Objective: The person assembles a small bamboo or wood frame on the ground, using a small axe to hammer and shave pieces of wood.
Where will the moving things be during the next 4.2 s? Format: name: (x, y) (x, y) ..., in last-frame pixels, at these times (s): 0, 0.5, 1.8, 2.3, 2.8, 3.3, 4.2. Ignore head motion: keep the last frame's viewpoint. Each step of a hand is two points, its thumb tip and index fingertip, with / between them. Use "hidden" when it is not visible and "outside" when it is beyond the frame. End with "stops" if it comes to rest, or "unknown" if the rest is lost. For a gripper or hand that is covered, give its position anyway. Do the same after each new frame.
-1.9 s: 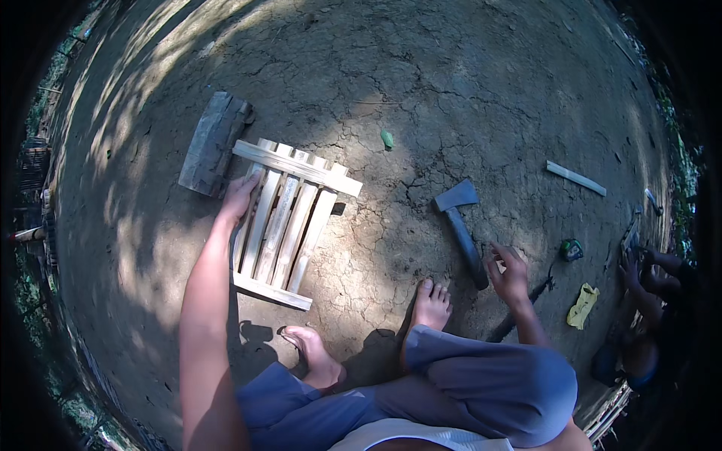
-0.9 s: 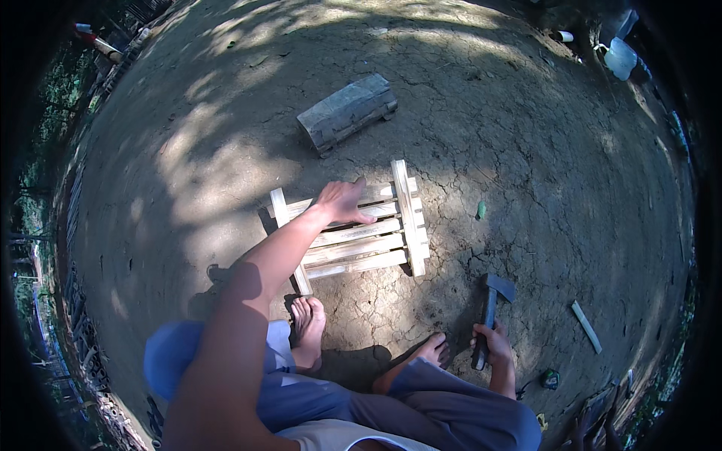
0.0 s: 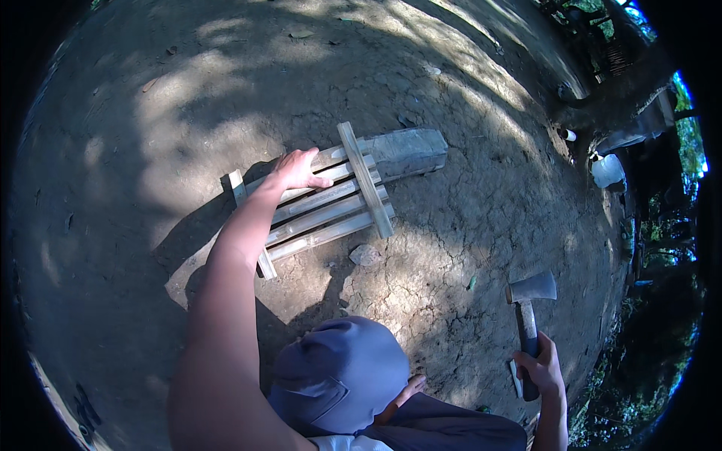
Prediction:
slatted bamboo panel: (314, 203) (298, 209) (317, 214) (313, 209) (312, 209) (315, 210) (309, 212)
small axe: (527, 319) (449, 255) (438, 261) (423, 244) (375, 206) (377, 203) (391, 211)
bamboo crosspiece strip: (365, 180) (350, 189) (312, 157) (321, 151) (320, 151) (323, 154) (302, 155)
left hand: (327, 185)/(313, 152) (316, 190)/(298, 166) (295, 189)/(274, 194) (295, 178)/(271, 181) (301, 221)/(258, 207) (328, 261)/(283, 215) (299, 236)/(276, 235)
right hand: (516, 355)/(525, 346) (444, 293)/(449, 285) (432, 283)/(440, 286) (416, 274)/(427, 264) (385, 232)/(391, 211) (386, 229)/(392, 210) (395, 234)/(400, 214)

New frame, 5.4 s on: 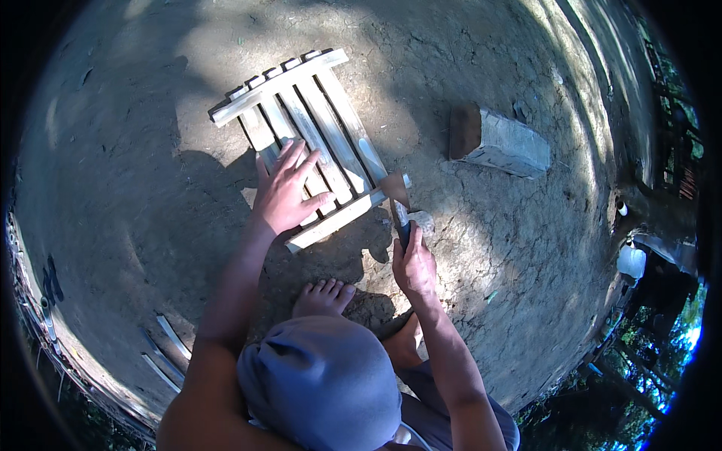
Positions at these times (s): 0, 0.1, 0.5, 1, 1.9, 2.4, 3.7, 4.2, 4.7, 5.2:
slatted bamboo panel: (309, 147) (311, 144) (311, 148) (255, 165) (246, 162) (247, 160) (258, 149) (256, 148) (264, 153) (259, 149)
small axe: (400, 212) (403, 208) (399, 214) (363, 172) (339, 155) (341, 174) (336, 219) (327, 200) (327, 238) (377, 220)
bamboo crosspiece strip: (279, 86) (282, 84) (277, 85) (184, 147) (192, 161) (191, 152) (197, 127) (199, 120) (201, 127) (203, 120)
left hand: (329, 197)/(315, 152) (300, 186)/(313, 136) (346, 145)/(357, 117) (265, 127)/(261, 97) (310, 179)/(284, 121) (303, 187)/(286, 119) (295, 184)/(302, 108) (289, 182)/(303, 107) (289, 186)/(303, 114) (311, 162)/(300, 115)
right hand: (397, 243)/(413, 221) (400, 243)/(417, 222) (394, 247)/(412, 227) (364, 213)/(381, 186) (353, 199)/(367, 167) (357, 211)/(368, 179) (347, 250)/(362, 224) (330, 251)/(344, 223) (337, 273)/(347, 250) (365, 249)/(378, 242)

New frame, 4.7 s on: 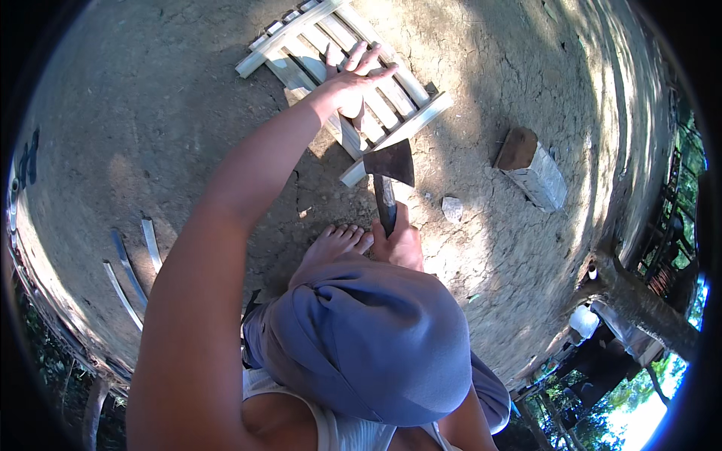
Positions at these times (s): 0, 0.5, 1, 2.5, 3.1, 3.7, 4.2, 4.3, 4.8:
slatted bamboo panel: (341, 85) (332, 80) (323, 66) (486, 2) (463, 103) (468, 112) (471, 111) (473, 115) (471, 117)
small axe: (386, 187) (425, 189) (429, 201) (453, 213) (466, 252) (481, 247) (534, 237) (536, 230) (538, 248)
bamboo crosspiece strip: (289, 32) (288, 27) (286, 35) (474, 64) (490, 139) (502, 146) (507, 143) (509, 147) (512, 150)
left hand: (350, 126)/(394, 68) (375, 114)/(387, 68) (378, 98)/(404, 80) (440, 22)/(480, 15) (437, 136)/(472, 140) (453, 149)/(481, 150) (495, 117)/(499, 78) (496, 122)/(500, 84) (497, 123)/(504, 86)
right hand: (378, 224)/(394, 206) (401, 212)/(412, 209) unknown

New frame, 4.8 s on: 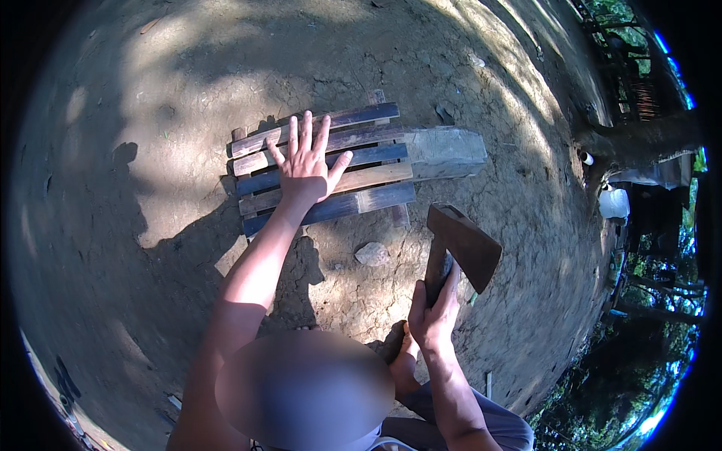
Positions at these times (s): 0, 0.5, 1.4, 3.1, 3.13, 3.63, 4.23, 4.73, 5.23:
slatted bamboo panel: (325, 169) (328, 167) (319, 177) (326, 171) (325, 170) (326, 175) (320, 169) (322, 168) (325, 150)
small axe: (449, 257) (417, 241) (423, 65) (500, 150) (499, 165) (445, 252) (430, 263) (436, 250) (436, 250)
bamboo crosspiece strip: (389, 158) (394, 154) (385, 164) (392, 162) (391, 161) (390, 161) (383, 150) (382, 153) (377, 137)
left hand: (347, 154)/(325, 116) (354, 157)/(328, 116) (346, 175)/(313, 137) (341, 161)/(316, 129) (340, 163)/(316, 130) (338, 165)/(315, 130) (343, 170)/(316, 130) (332, 219)/(346, 176) (342, 198)/(343, 146)
right hand: (421, 282)/(448, 254) (413, 280)/(431, 250) (436, 110)/(441, 77) (473, 189)/(479, 171) (480, 202)/(487, 183) (427, 279)/(443, 266) (410, 285)/(418, 280) (404, 227)/(409, 217) (392, 187)/(382, 188)

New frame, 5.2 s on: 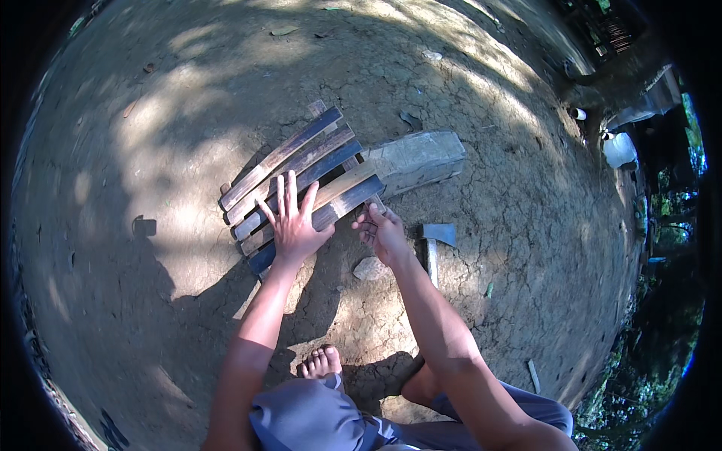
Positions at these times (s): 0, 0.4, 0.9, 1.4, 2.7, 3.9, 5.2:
slatted bamboo panel: (302, 186) (299, 189) (281, 187) (265, 201) (216, 211) (193, 334) (182, 325)
small axe: (432, 250) (433, 249) (497, 240) (423, 259) (442, 255) (442, 255) (331, 265)
bamboo crosspiece strip: (350, 160) (344, 156) (335, 157) (327, 171) (277, 166) (247, 331) (206, 322)
left hand: (328, 225)/(314, 179) (330, 220)/(310, 178) (305, 191)/(273, 165) (323, 210)/(289, 173) (230, 182)/(224, 202) (228, 298)/(219, 305) (221, 318)/(225, 323)
right hand: (373, 203)/(364, 206) (420, 272)/(444, 259) (429, 260)/(437, 255) (409, 288)/(423, 276) (355, 260)/(347, 236) (315, 307)/(309, 287) (331, 288)/(342, 277)

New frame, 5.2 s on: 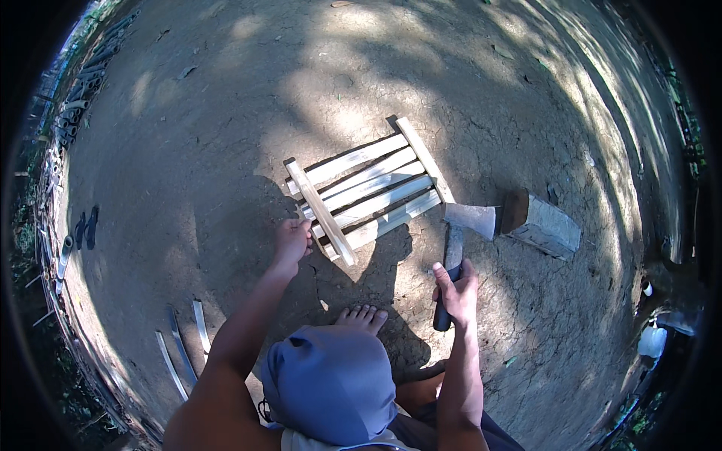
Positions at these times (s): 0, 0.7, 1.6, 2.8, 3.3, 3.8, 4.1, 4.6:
slatted bamboo panel: (370, 192) (319, 169) (319, 169) (319, 169) (393, 160) (591, 240) (578, 263) (572, 283)
small axe: (456, 248) (315, 174) (315, 157) (480, 316) stops
bamboo crosspiece strip: (320, 211) (293, 199) (274, 186) (233, 242) (269, 243) stops
left hand: (307, 220)/(306, 226) (315, 232)/(338, 247) (292, 225)/(316, 246) (286, 259)/(285, 258) (345, 216)/(345, 210) (470, 220)/(466, 203) (517, 248)/(512, 249) (494, 262)/(490, 265)
right hand: (435, 266)/(444, 264) (345, 204)/(347, 177) (336, 214)/(349, 175) (436, 223)/(447, 208) (409, 204)/(416, 204) (491, 283)/(482, 279) (517, 297)/(506, 292) (494, 304)/(477, 309)

